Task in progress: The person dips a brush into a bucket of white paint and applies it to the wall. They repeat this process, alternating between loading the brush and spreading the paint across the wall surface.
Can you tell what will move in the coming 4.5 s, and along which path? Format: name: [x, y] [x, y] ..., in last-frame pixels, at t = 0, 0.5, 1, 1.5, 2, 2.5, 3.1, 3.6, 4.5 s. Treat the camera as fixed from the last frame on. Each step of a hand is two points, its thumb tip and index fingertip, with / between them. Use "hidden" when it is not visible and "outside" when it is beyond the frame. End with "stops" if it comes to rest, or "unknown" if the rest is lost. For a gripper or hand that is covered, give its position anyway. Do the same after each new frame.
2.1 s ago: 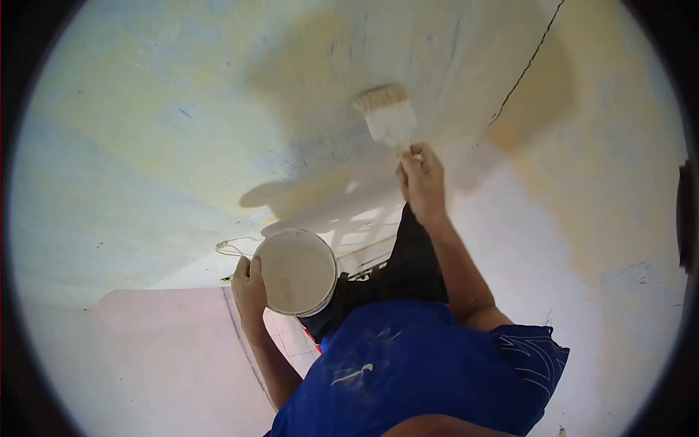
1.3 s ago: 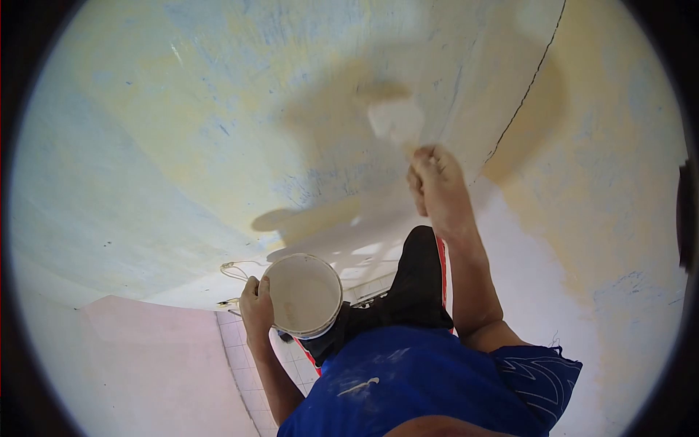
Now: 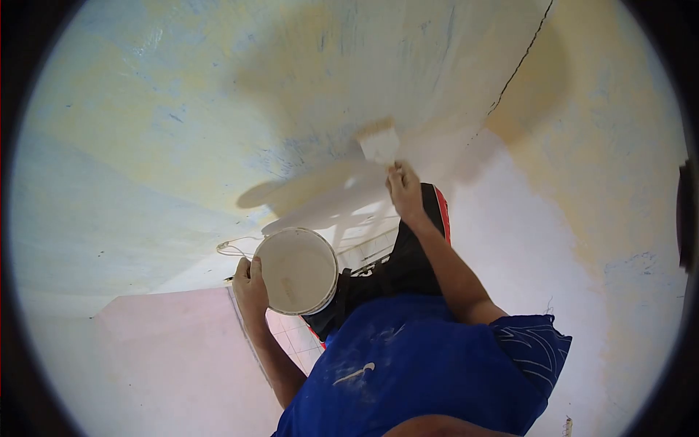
white paint bucket: [296, 271] [296, 271] [298, 272] [288, 274] [283, 280] [285, 277] [288, 276] [290, 274] [297, 273]
wide paintbrush: [382, 149] [378, 177] [362, 166] [289, 264] [295, 282] [282, 271] [287, 259] [329, 248] [378, 157]
right hand: [389, 168]/[386, 169] [386, 188]/[386, 198] [402, 182]/[396, 177] [310, 263]/[302, 258] [309, 271]/[307, 270] [296, 277]/[292, 278] [303, 245]/[305, 242] [355, 246]/[345, 262] [404, 190]/[397, 184]

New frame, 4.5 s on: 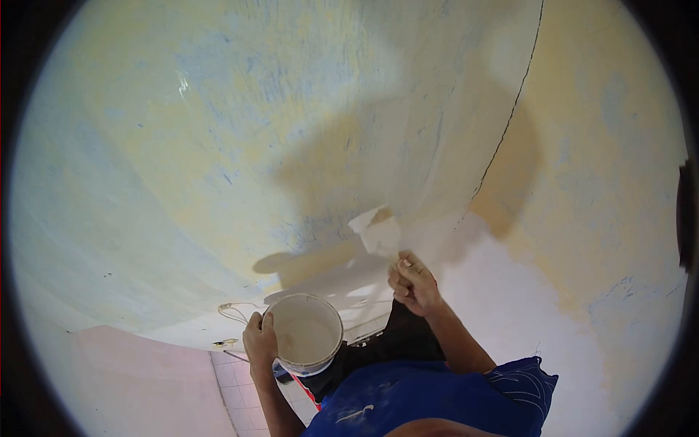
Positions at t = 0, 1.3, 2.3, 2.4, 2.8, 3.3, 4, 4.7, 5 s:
wide paintbrush: [381, 236] [402, 76] [452, 21] [422, 22] [387, 247] [442, 47] [404, 235] [481, 58] [418, 225]
right hand: [401, 261]/[396, 257] [415, 124]/[415, 85] [426, 27]/[430, 13] [435, 54]/[431, 35] [395, 269]/[394, 252] [465, 57]/[460, 43] [412, 255]/[412, 244] [493, 89]/[486, 75] [424, 248]/[424, 232]

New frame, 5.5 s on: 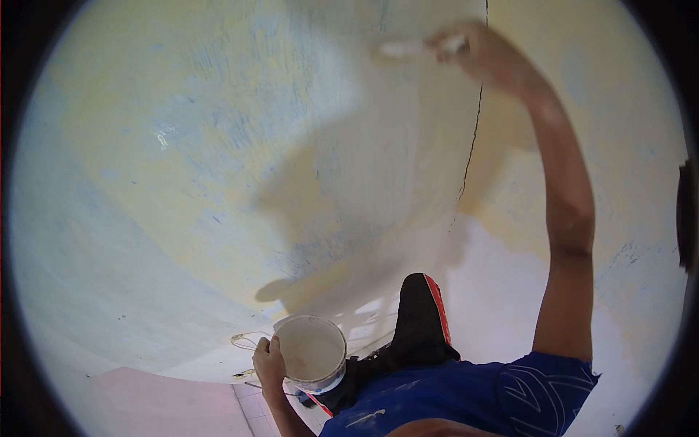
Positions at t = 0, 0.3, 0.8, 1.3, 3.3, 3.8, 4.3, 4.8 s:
wide paintbrush: [413, 49] [403, 99] [385, 183] hidden [410, 2] outside [413, 245] [392, 87]
right hand: [443, 66]/[433, 57] outside [405, 175]/[402, 167] unknown

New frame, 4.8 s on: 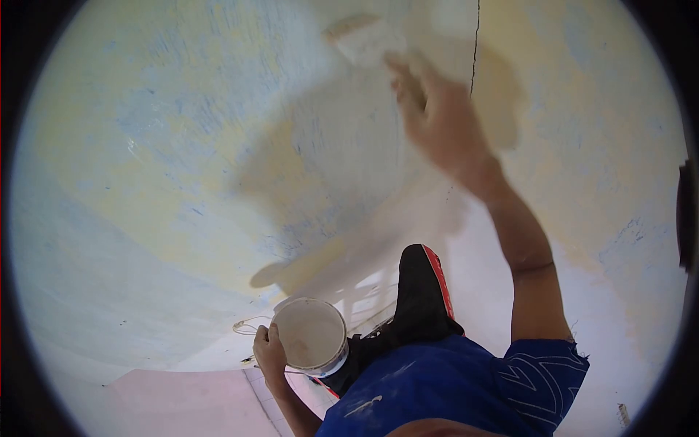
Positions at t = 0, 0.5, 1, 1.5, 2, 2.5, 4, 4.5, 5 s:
wide paintbrush: [371, 46] [381, 250] [264, 21] [352, 260] [268, 111] [356, 279] [329, 233] [344, 269] [328, 269]
right hand: [396, 88]/[388, 62] [393, 258]/[391, 253] [245, 26]/[255, 15] [358, 265]/[356, 255] [292, 147]/[286, 124] [360, 287]/[359, 278] [342, 254]/[338, 241] [351, 286]/[348, 274] [347, 279]/[345, 268]

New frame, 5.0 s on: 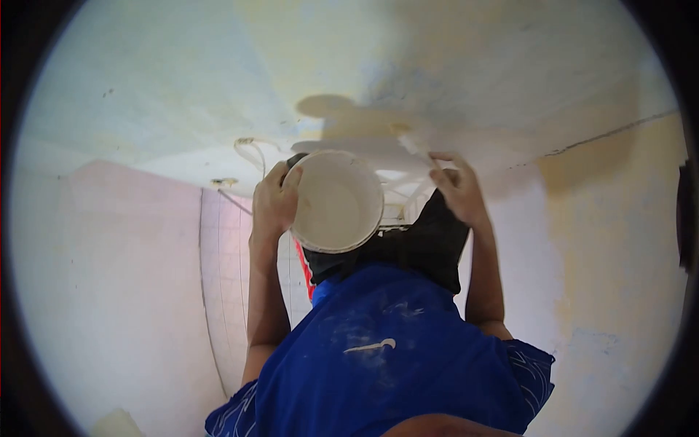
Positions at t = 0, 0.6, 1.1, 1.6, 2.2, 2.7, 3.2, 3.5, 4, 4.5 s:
wide paintbrush: [416, 146] [324, 206] [325, 215] [325, 213] [325, 211] [376, 184] [386, 189] [450, 117] hidden hidden
left hand: [295, 168]/[288, 183] [296, 172]/[293, 172] [299, 169]/[292, 178] [297, 168]/[288, 184] [298, 168]/[293, 177] [300, 166]/[294, 175] [303, 167]/[297, 168] [301, 169]/[294, 180] [298, 173]/[290, 183] [296, 171]/[286, 188]
right hand: [432, 173]/[433, 158] [345, 207]/[335, 207] [346, 214]/[338, 212] [347, 212]/[339, 211] [353, 210]/[343, 205] [413, 188]/[397, 187] [417, 209]/[410, 223] [488, 164]/[485, 180] unknown

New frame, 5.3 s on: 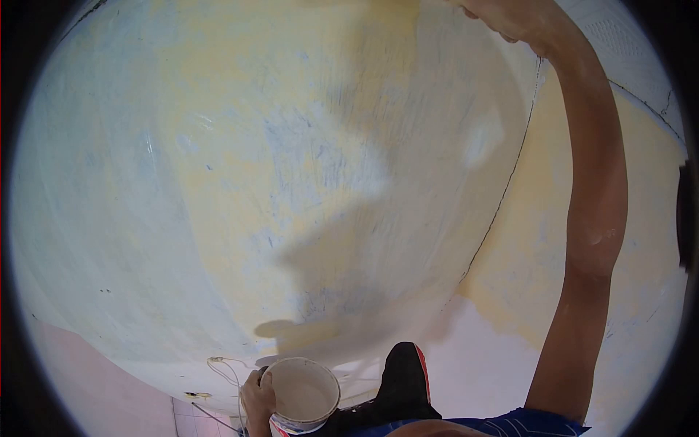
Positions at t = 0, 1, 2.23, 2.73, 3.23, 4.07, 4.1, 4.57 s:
wide paintbrush: hidden [400, 26] [390, 134] [394, 46] [385, 111] [378, 167] [377, 169] [373, 200]
right hand: outside [450, 24]/[433, 14] [417, 152]/[417, 144] [448, 33]/[436, 37] [404, 152]/[402, 136] [421, 13]/[422, 13] [421, 13]/[422, 13] [405, 198]/[402, 193]

